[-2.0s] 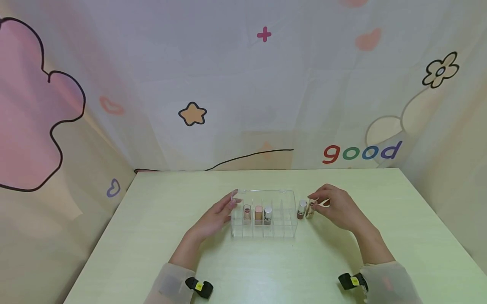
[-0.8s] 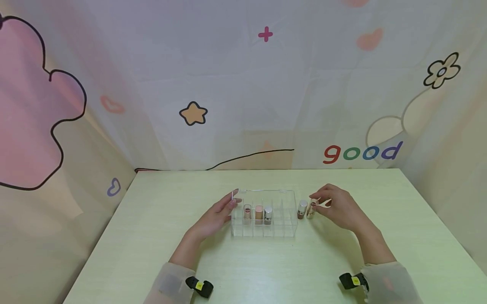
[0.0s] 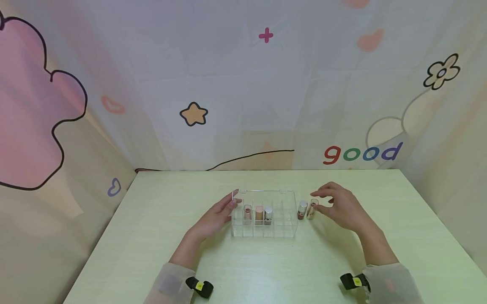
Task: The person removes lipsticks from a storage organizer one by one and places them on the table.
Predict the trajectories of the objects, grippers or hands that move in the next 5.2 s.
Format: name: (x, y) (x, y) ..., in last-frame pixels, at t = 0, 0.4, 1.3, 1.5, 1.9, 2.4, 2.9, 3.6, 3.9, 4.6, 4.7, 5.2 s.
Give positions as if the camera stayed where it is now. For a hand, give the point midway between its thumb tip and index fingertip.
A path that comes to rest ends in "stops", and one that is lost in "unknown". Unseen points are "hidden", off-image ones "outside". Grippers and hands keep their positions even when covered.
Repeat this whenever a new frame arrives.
right hand: (310, 198) (310, 197) (303, 198) (300, 199) (293, 201) (288, 203) (282, 206) (273, 207) (271, 207) (269, 210) stops

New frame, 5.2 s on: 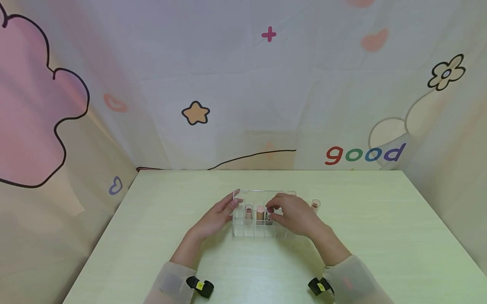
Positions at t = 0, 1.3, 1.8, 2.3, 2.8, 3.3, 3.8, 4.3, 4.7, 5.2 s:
white-capped lipstick with brown base: (269, 215) (270, 213) (271, 211) (272, 209) (274, 207) (280, 205) (285, 202) (291, 199) (297, 197) (303, 197)
right hand: (269, 210) (270, 206) (272, 202) (272, 201) (275, 200) (281, 196) (286, 194) (292, 192) (298, 189) (304, 189)

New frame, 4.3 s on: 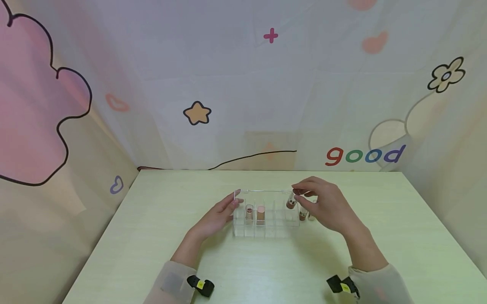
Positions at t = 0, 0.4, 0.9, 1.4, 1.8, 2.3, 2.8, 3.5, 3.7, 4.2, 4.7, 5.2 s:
white-capped lipstick with brown base: (292, 199) (298, 198) (304, 197) (309, 198) (314, 197) (318, 196) (325, 195) (329, 195) (330, 195) (329, 198) (329, 202) (327, 207)
right hand: (293, 192) (298, 189) (305, 189) (310, 189) (314, 188) (318, 187) (323, 186) (327, 186) (327, 186) (326, 189) (325, 192) (324, 197)

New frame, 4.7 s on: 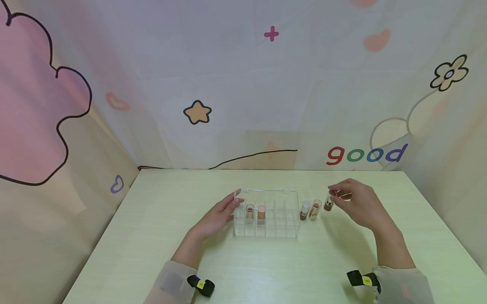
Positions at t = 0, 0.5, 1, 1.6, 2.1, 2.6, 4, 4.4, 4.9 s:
white-capped lipstick with brown base: (330, 202) (328, 207) (325, 211) stops
right hand: (326, 192) (324, 197) (322, 201) (321, 202) (321, 202) (320, 202) (320, 196) (314, 198) (304, 199)

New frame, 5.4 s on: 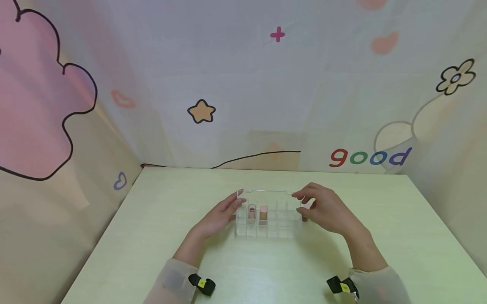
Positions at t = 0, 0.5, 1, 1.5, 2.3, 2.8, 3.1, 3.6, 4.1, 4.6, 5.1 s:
right hand: (294, 201) (280, 203) (273, 204) (269, 205) (263, 207) (263, 209) (262, 209) (262, 209) (262, 207) (263, 205) (265, 202)

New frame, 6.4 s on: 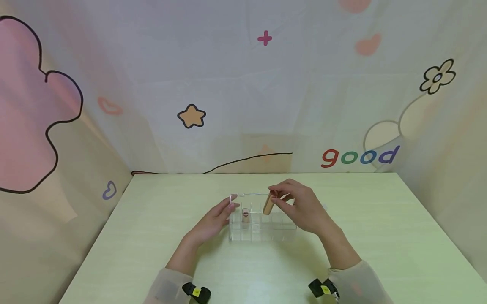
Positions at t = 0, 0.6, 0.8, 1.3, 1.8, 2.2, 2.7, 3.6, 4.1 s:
tan lipstick with pink top: (269, 203) (284, 199) (289, 198) (294, 196) (299, 194) (305, 193) (313, 192) (321, 193) (332, 197)
right hand: (271, 193) (287, 189) (292, 188) (297, 186) (301, 184) (306, 182) (314, 180) (322, 185) (330, 189)

